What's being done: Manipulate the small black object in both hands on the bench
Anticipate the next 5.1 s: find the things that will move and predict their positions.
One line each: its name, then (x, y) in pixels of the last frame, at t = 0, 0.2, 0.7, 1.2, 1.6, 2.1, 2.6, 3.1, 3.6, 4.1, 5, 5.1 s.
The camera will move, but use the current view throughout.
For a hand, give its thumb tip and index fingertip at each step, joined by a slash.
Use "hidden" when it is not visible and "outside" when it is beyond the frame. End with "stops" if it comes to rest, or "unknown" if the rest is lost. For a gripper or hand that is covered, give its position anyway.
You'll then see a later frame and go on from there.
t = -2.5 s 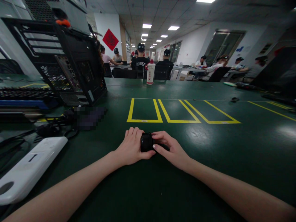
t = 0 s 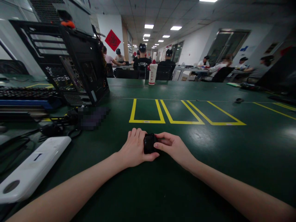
left hand: (157, 155)/(148, 137) (157, 158)/(148, 137) (155, 152)/(148, 137) (155, 152)/(147, 137) (155, 152)/(148, 137) (158, 153)/(148, 126) (158, 155)/(152, 124) (160, 168)/(163, 132) (157, 158)/(159, 138) (156, 157)/(157, 135) (152, 154)/(155, 136) (154, 155)/(155, 136)
right hand: (155, 145)/(153, 137) (154, 145)/(154, 136) (156, 144)/(153, 137) (158, 143)/(154, 138) (157, 144)/(154, 131) (158, 145)/(153, 130) (158, 146)/(153, 131) (158, 149)/(155, 134) (158, 147)/(155, 139) (157, 148)/(154, 138) (156, 152)/(154, 142) (157, 149)/(155, 143)

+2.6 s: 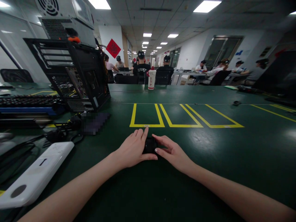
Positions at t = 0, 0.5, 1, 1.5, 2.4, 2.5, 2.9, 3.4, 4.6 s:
small black gadget: (150, 146) (151, 152) (151, 151) (151, 150) stops
left hand: (158, 158)/(151, 128) (159, 171)/(161, 136) (156, 161)/(158, 142) (156, 160)/(156, 139) (152, 158)/(154, 140) stops
right hand: (158, 150)/(153, 135) (158, 152)/(154, 138) (157, 150)/(154, 142) (157, 151)/(154, 141) (156, 155)/(154, 146) (156, 153)/(154, 147) (155, 155)/(153, 146) stops

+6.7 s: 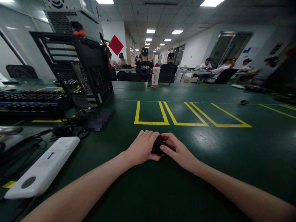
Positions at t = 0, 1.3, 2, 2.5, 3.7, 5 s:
right hand: (161, 147)/(159, 138) (164, 153)/(161, 142) stops

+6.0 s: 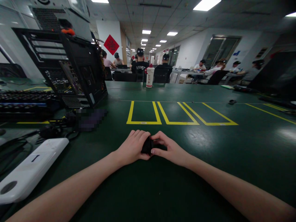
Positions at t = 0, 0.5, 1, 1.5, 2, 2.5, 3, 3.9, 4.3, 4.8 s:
right hand: (152, 153)/(151, 142) (153, 155)/(151, 141) (152, 152)/(149, 140) (152, 148)/(150, 138) (153, 148)/(152, 139) (153, 150)/(151, 142) (152, 152)/(150, 140) (149, 148)/(149, 139) (151, 147)/(149, 143) (151, 151)/(151, 143)

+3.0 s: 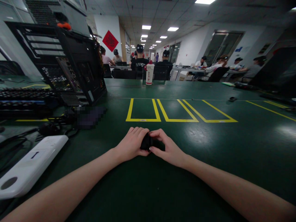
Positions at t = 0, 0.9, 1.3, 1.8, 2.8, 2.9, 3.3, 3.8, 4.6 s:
right hand: (151, 149)/(149, 137) (148, 145)/(148, 136) (149, 143)/(147, 139) (150, 148)/(149, 140) (150, 140)/(148, 136) (150, 141)/(148, 137) (151, 141)/(149, 138) (152, 145)/(150, 138) (150, 144)/(148, 135)

